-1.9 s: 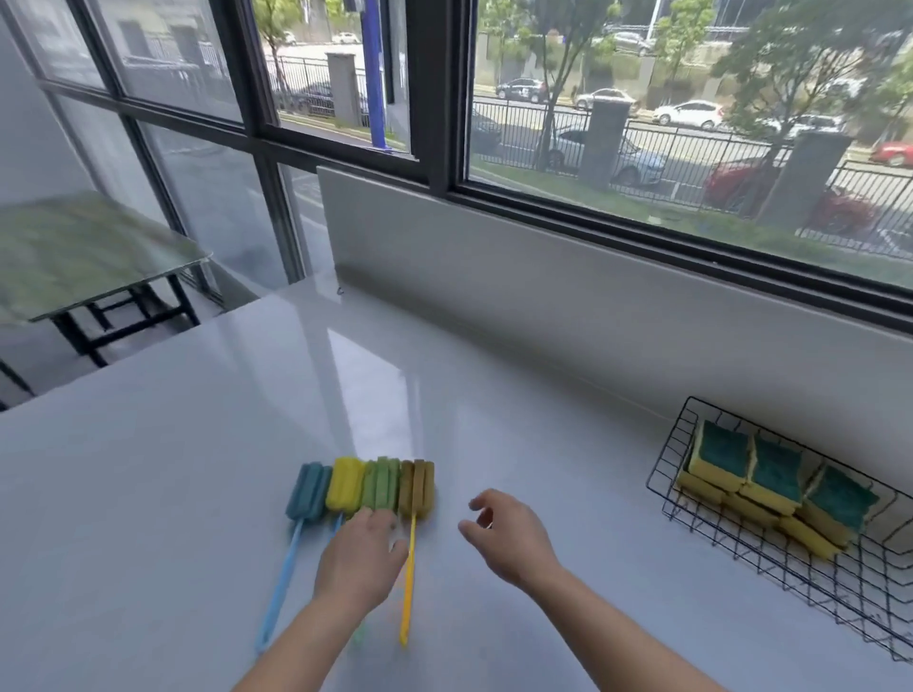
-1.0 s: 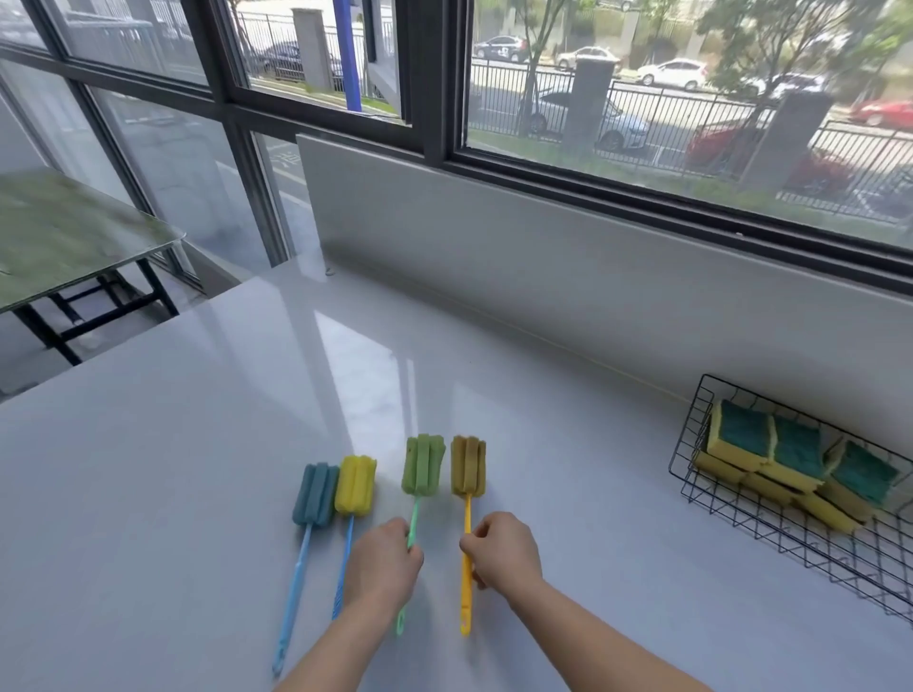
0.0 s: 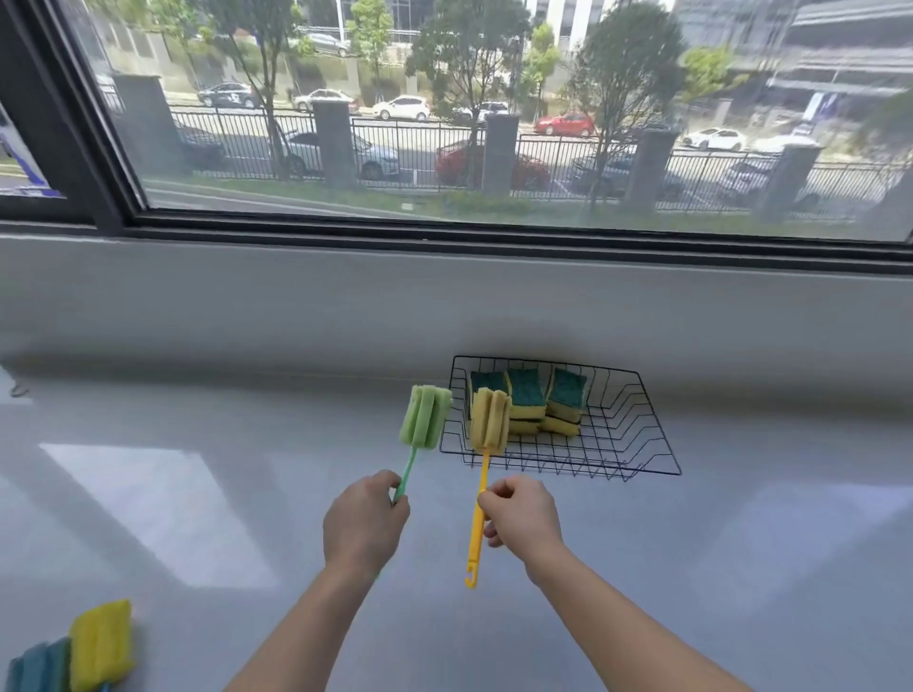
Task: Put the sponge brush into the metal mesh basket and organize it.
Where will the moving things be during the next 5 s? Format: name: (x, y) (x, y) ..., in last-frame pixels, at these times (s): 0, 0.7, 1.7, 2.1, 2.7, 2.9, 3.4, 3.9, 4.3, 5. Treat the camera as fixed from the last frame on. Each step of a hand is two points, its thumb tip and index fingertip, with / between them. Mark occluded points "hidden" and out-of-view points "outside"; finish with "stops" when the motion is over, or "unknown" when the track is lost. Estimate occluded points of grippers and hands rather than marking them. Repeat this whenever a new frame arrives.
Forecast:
green sponge brush: (411, 459) (529, 417) (539, 449) stops
brown sponge brush with orange handle: (484, 471) (619, 448) (618, 440) (582, 420) (544, 453) (542, 457) stops
left hand: (397, 493)/(401, 483) (503, 413)/(510, 416) (587, 434)/(579, 429) (548, 429)/(551, 428) (502, 436)/(511, 431) (495, 440)/(510, 436) (495, 428)/(505, 423) (459, 444)/(467, 429) (352, 503)/(358, 484) outside/(92, 688)
right hand: (489, 502)/(485, 509) (619, 474)/(614, 477) (609, 449)/(605, 455) (582, 434)/(575, 432) (624, 459)/(615, 452) (624, 463)/(616, 455) (621, 459)/(615, 453) (589, 447)/(589, 449) (489, 461)/(484, 457) (230, 590)/(226, 585)

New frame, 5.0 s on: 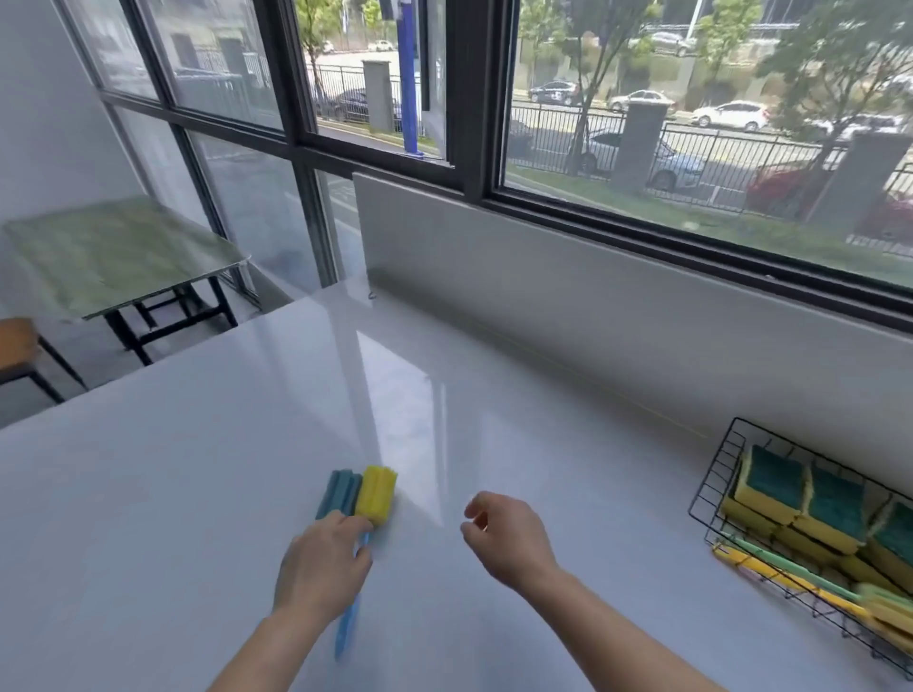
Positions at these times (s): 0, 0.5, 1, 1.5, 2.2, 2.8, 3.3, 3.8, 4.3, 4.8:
blue sponge brush: (332, 511) (323, 545) (320, 542) (382, 522) (593, 536) (802, 535) (850, 563) stops
yellow sponge brush with blue handle: (365, 538) (366, 538) (381, 535) (459, 525) (727, 608) outside outside outside outside (893, 600)
left hand: (363, 538)/(371, 523) (316, 552)/(314, 535) (303, 560)/(312, 558) (364, 540)/(372, 538) (573, 543)/(584, 539) (793, 529)/(802, 533) (845, 539)/(863, 547) (848, 551)/(856, 553) (911, 600)/outside (835, 555)/(833, 562)
right hand: (471, 519)/(465, 511) (364, 540)/(380, 553) (378, 546)/(385, 552) (450, 533)/(458, 545) (716, 614)/(720, 631) outside outside outside outside outside

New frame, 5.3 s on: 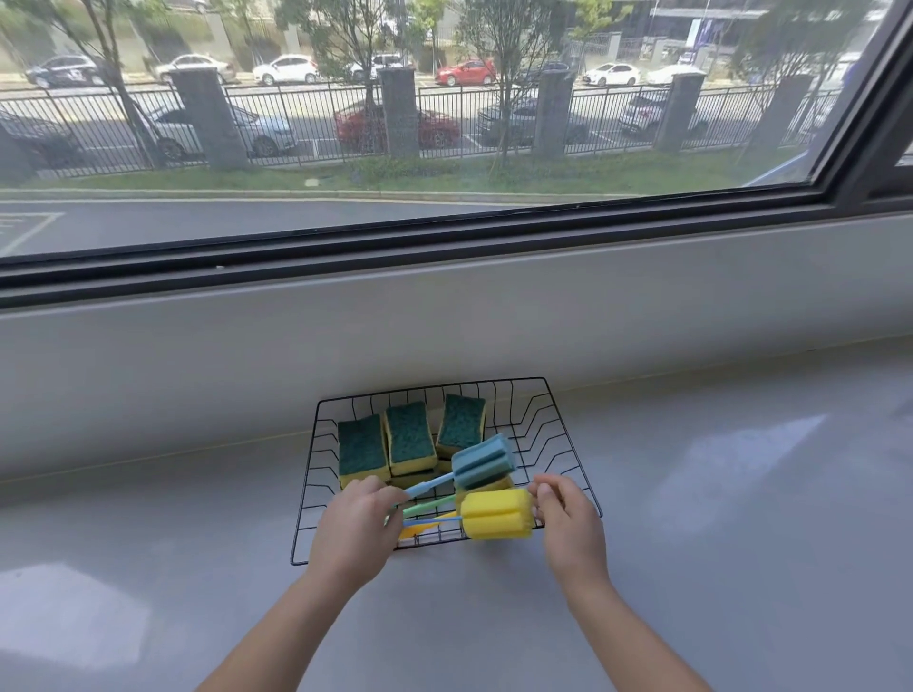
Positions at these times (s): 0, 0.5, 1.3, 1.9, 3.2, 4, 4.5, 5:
green and yellow scouring sponge: (361, 448) (361, 448) (368, 447) (368, 441) (357, 435) (353, 432) stops
left hand: (399, 505)/(407, 495) (360, 505)/(360, 494) (362, 496)/(354, 429) (352, 492)/(351, 437) (426, 471)/(422, 398) (420, 470)/(415, 401) (407, 479)/(417, 413) (407, 468)/(412, 406)
right hand: (544, 489)/(528, 486) (529, 469)/(523, 473) (453, 420)/(487, 415) (451, 419)/(479, 397) (450, 426)/(464, 415) (445, 427)/(465, 406) (447, 429)/(457, 411) (440, 420)/(452, 404)

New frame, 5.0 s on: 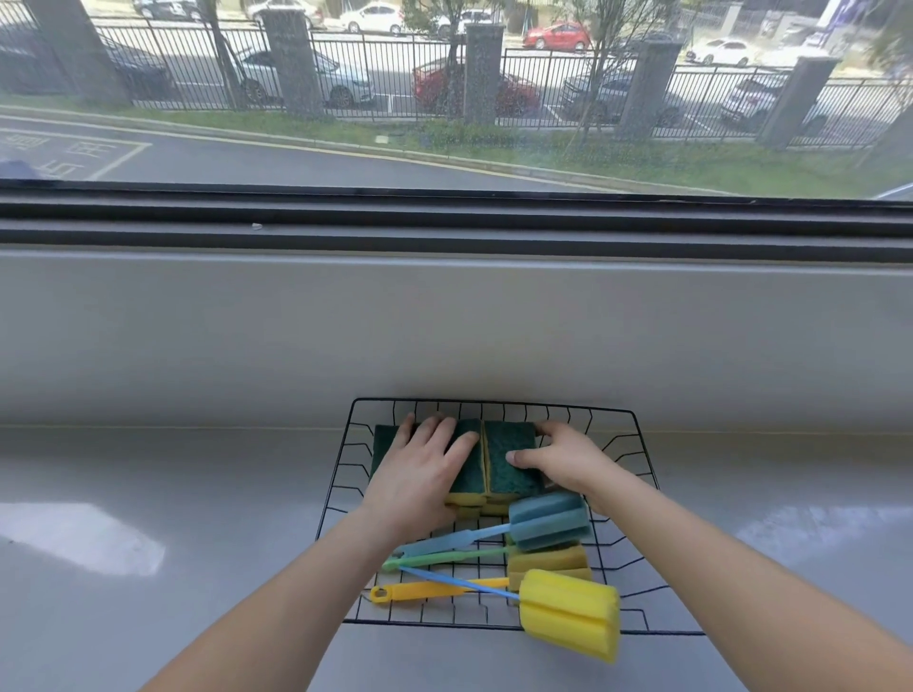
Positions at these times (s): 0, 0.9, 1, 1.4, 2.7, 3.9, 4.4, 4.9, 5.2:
yellow sponge brush with blue handle: (502, 594) (502, 594) (502, 594) (502, 594) (502, 594) (500, 591) (500, 589) (499, 574) (482, 561)
green and yellow scouring sponge: (388, 448) (402, 462) (403, 462) (407, 458) (403, 459) stops
left hand: (452, 506)/(469, 430) (389, 513)/(391, 445) (387, 519)/(390, 448) (369, 504)/(388, 448) (388, 507)/(386, 442) (454, 575)/(469, 571) (453, 571)/(470, 563) (458, 568)/(473, 566) (437, 560)/(453, 551)
right hand: (502, 455)/(519, 435) (512, 444)/(535, 452) (513, 445)/(536, 451) (512, 445)/(534, 451) (557, 430)/(560, 446) (552, 511)/(557, 488) (547, 521)/(553, 495) (615, 504)/(602, 508) (623, 524)/(612, 524)

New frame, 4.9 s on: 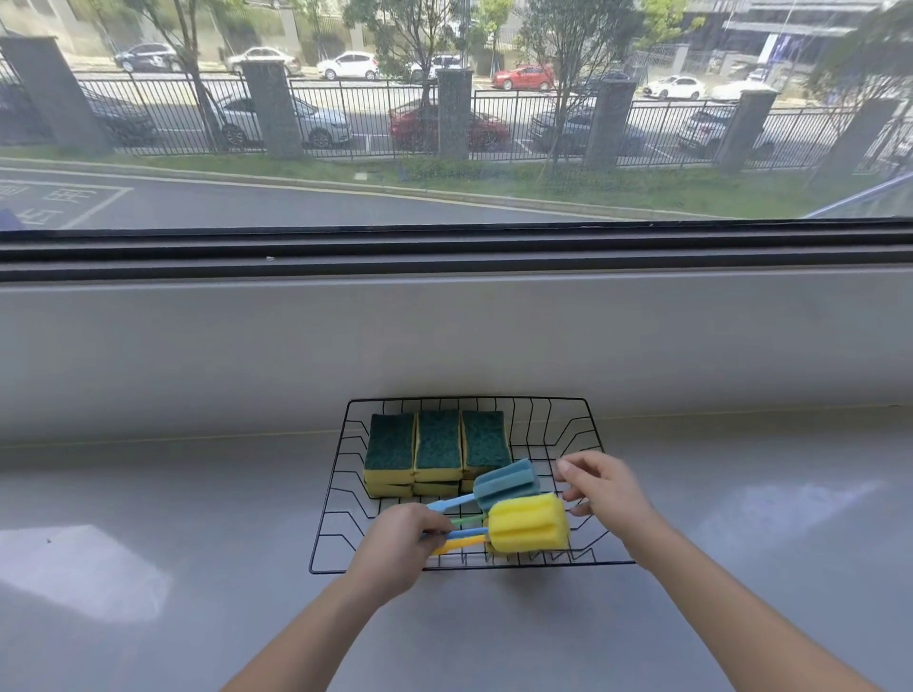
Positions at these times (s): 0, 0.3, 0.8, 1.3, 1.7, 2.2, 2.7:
yellow sponge brush with blue handle: (475, 531) (460, 521) (458, 522) (461, 522) (466, 524) (459, 523) (454, 525)
left hand: (441, 529)/(453, 527) (424, 523)/(437, 516) (424, 529)/(435, 525) (418, 520)/(434, 510) (475, 523)/(477, 508) (378, 496)/(368, 461) (381, 500)/(358, 461)
right hand: (565, 466)/(555, 471) (572, 482)/(564, 483) (557, 500)/(548, 499) (560, 500)/(550, 502) (528, 480)/(528, 461) (532, 451)/(532, 454) (516, 461)/(519, 464)

